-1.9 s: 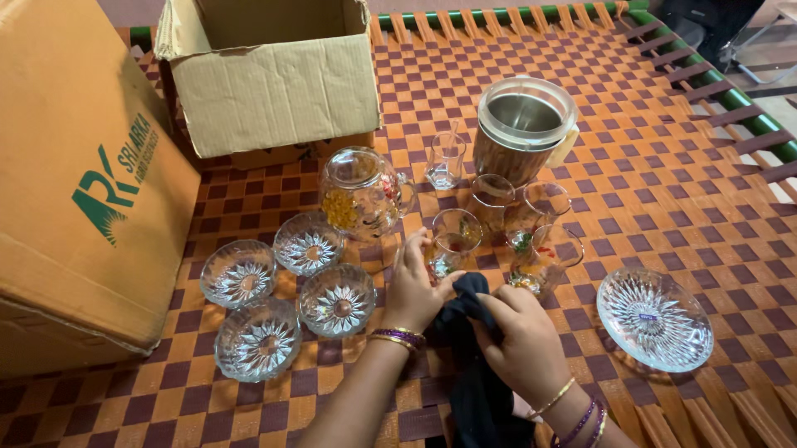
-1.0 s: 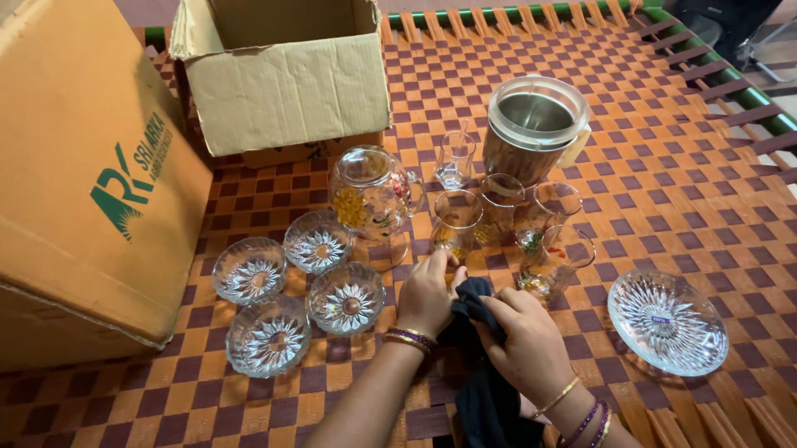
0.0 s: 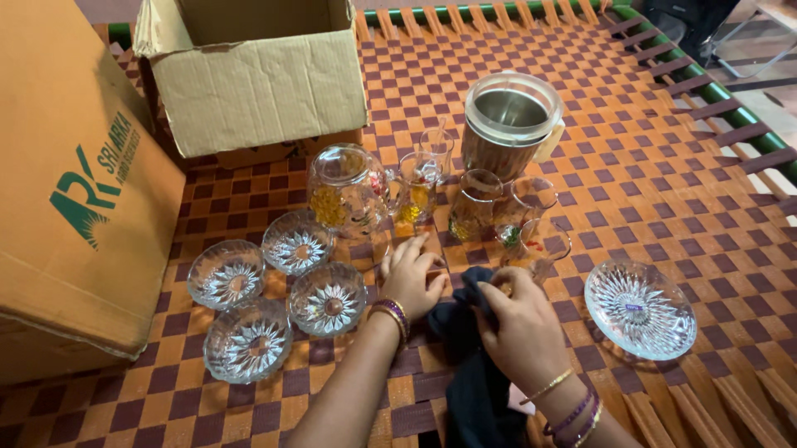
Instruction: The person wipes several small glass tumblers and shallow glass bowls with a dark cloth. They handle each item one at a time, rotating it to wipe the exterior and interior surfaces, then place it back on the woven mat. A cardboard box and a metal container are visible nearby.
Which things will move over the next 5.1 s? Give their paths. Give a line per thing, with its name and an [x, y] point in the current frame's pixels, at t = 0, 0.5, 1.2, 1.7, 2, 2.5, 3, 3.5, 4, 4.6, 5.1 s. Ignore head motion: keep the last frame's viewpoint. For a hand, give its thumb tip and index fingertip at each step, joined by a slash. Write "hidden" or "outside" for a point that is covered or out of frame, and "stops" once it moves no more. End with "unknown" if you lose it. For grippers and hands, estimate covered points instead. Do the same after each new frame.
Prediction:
dark cloth: [473, 361] [483, 363] [497, 353] [480, 367] [476, 373] [478, 374] [478, 386] stops
glass tumbler with fruit print: [536, 253] [526, 251] [454, 272] [454, 283] [437, 271] stops
left hand: [443, 279]/[439, 268] [452, 278]/[452, 269] [454, 271]/[456, 243] [434, 258]/[466, 248] [415, 251]/[441, 239] [424, 261]/[434, 237] [429, 269]/[445, 243] stops
right hand: [477, 309]/[478, 285] [504, 292]/[500, 269] [542, 260]/[542, 247] [478, 293]/[466, 258] [482, 316]/[453, 290] [482, 311]/[476, 255] [439, 323]/[465, 244] stops

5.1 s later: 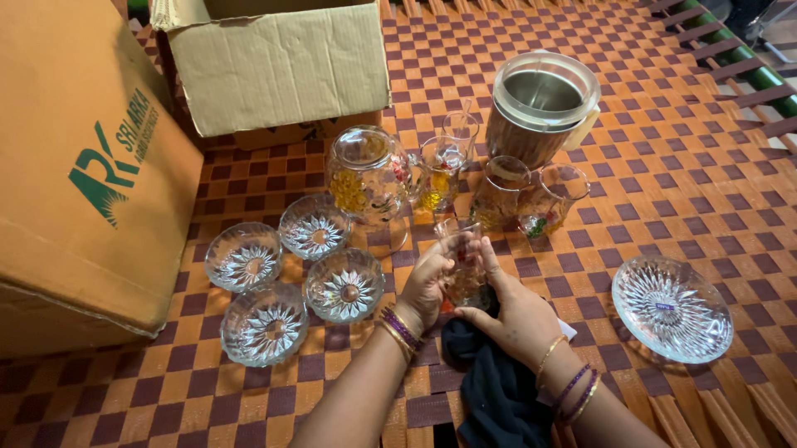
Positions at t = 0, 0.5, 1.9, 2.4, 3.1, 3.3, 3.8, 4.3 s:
dark cloth: [498, 380] [498, 380] [498, 359] [491, 364] [506, 363] [497, 367] [488, 362] [495, 363]
glass tumbler with fruit print: [462, 263] [462, 262] [473, 258] [447, 255] [466, 265] [455, 260] stops
left hand: [448, 260]/[470, 236] [456, 249]/[471, 237] [470, 256]/[493, 236] [440, 235]/[459, 231] [465, 248]/[469, 226] [445, 235]/[457, 232] [453, 242]/[486, 243] [458, 245]/[459, 225]
right hand: [458, 315]/[487, 233] [458, 316]/[490, 232] [471, 303]/[490, 244] [477, 312]/[498, 263] [490, 283]/[501, 236] [473, 297]/[495, 249] [466, 305]/[479, 256] [494, 279]/[487, 249]

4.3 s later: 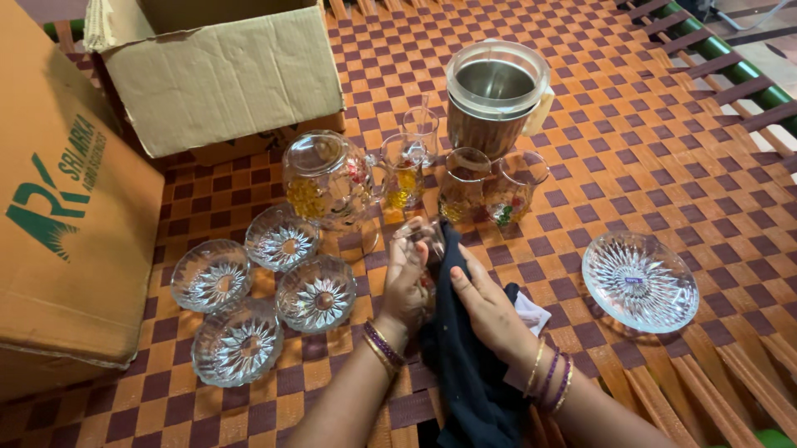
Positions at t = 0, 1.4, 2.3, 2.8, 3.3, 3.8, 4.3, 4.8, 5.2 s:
dark cloth: [467, 355] [480, 372] [483, 328] [460, 354] [465, 347] [456, 336] [458, 337] [468, 342] [475, 344]
glass tumbler with fruit print: [421, 259] [475, 314] [448, 258] [424, 269] [420, 256] [414, 245] [416, 245] [432, 248] [444, 253]
left hand: [417, 243]/[420, 222] [499, 341]/[451, 279] [463, 277]/[438, 230] [427, 271]/[428, 236] [435, 261]/[418, 229] [418, 273]/[398, 211] [425, 272]/[397, 214] [443, 277]/[413, 215] [457, 285]/[424, 219]
right hand: [456, 272]/[450, 243] [482, 274]/[469, 262] [533, 236]/[537, 225] [431, 333]/[438, 271] [447, 305]/[438, 270] [440, 285]/[476, 245] [435, 297]/[451, 242] [483, 258]/[490, 235] [488, 253]/[497, 236]

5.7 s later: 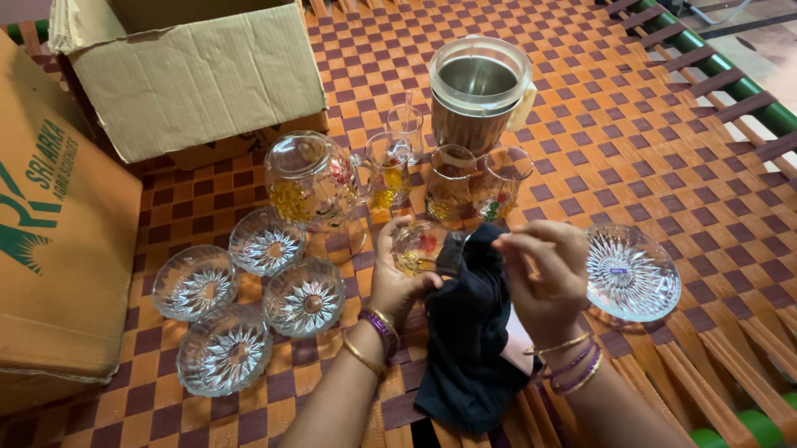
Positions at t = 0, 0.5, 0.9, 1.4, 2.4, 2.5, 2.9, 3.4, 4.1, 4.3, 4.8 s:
dark cloth: [471, 339] [475, 336] [468, 337] [467, 334] [450, 365] [453, 364] [458, 368] [461, 369] [457, 367] [438, 364] [434, 368]
glass tumbler with fruit print: [431, 250] [432, 251] [431, 252] [430, 252] [429, 265] [429, 263] [433, 268] [437, 275] [427, 271] [414, 278] [435, 254]
left hand: [448, 280]/[410, 217] [448, 281]/[411, 219] [446, 280]/[411, 219] [446, 281]/[411, 218] [421, 269]/[409, 224] [393, 249]/[396, 220] [400, 237]/[400, 228] [409, 241]/[406, 232] [392, 254]/[395, 226] [374, 259]/[389, 223] [391, 233]/[410, 225]
right hand: [499, 245]/[507, 241] [537, 217]/[553, 214] [478, 255]/[490, 231] [508, 233]/[515, 231] [443, 361]/[417, 274] [434, 358]/[412, 274] [440, 344]/[420, 280] [466, 326]/[434, 285] [451, 353]/[421, 286] [450, 363]/[413, 313] [445, 325]/[428, 265]

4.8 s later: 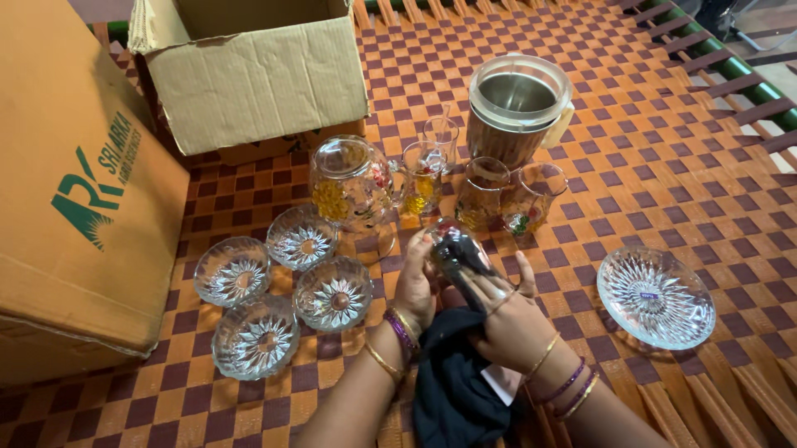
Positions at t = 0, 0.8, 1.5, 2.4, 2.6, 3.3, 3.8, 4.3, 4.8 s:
dark cloth: [458, 371] [468, 366] [450, 371] [450, 367] [447, 360] [444, 362] [460, 361] stops
glass tumbler with fruit print: [464, 261] [459, 270] [466, 264] [459, 264] [454, 261] [418, 225] [464, 231] [489, 232] [442, 254]
left hand: [424, 238]/[441, 232] [426, 260]/[449, 239] [423, 237]/[447, 230] [422, 242]/[445, 236] [421, 249]/[435, 225] [374, 234]/[348, 198] [426, 233]/[421, 210] [482, 267]/[450, 236] [465, 276]/[441, 231]
right hand: [470, 332]/[457, 271] [479, 356]/[456, 312] [464, 340]/[461, 273] [473, 329]/[455, 277] [470, 319]/[448, 286] [477, 332]/[452, 306] [478, 317]/[471, 252] [495, 266]/[535, 210] [473, 286]/[469, 246]

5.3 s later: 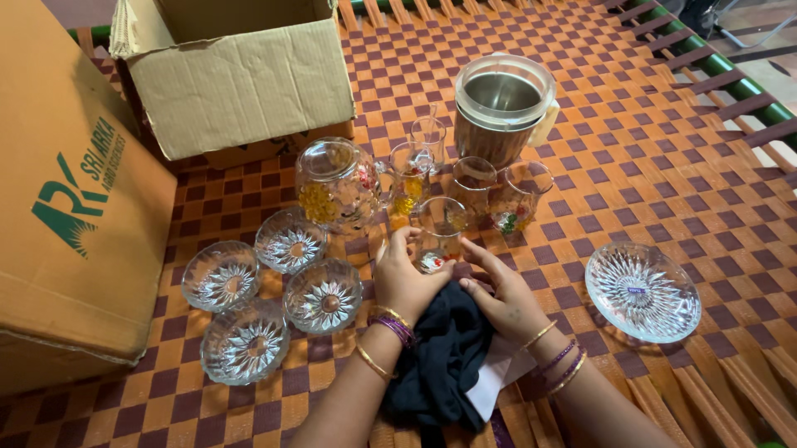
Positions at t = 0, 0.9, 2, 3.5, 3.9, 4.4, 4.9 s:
dark cloth: [442, 358] [442, 358] [442, 358] [481, 346] [476, 345] stops
glass tumbler with fruit print: [437, 234] [413, 225] stops
glass tumbler with fruit print: [519, 197] [519, 197] [490, 252] [460, 266] [458, 267] [458, 267] [448, 264]
left hand: [451, 262]/[416, 232] [449, 256]/[441, 253] [490, 304]/[458, 236] [464, 268]/[468, 254] [456, 263]/[465, 253] [481, 314]/[461, 237] [462, 293]/[453, 235]
right hand: [464, 286]/[463, 241] [517, 253]/[510, 225] [489, 270]/[497, 263] [498, 261]/[492, 245] [517, 254]/[538, 236] [496, 312]/[500, 269] [501, 303]/[495, 285]

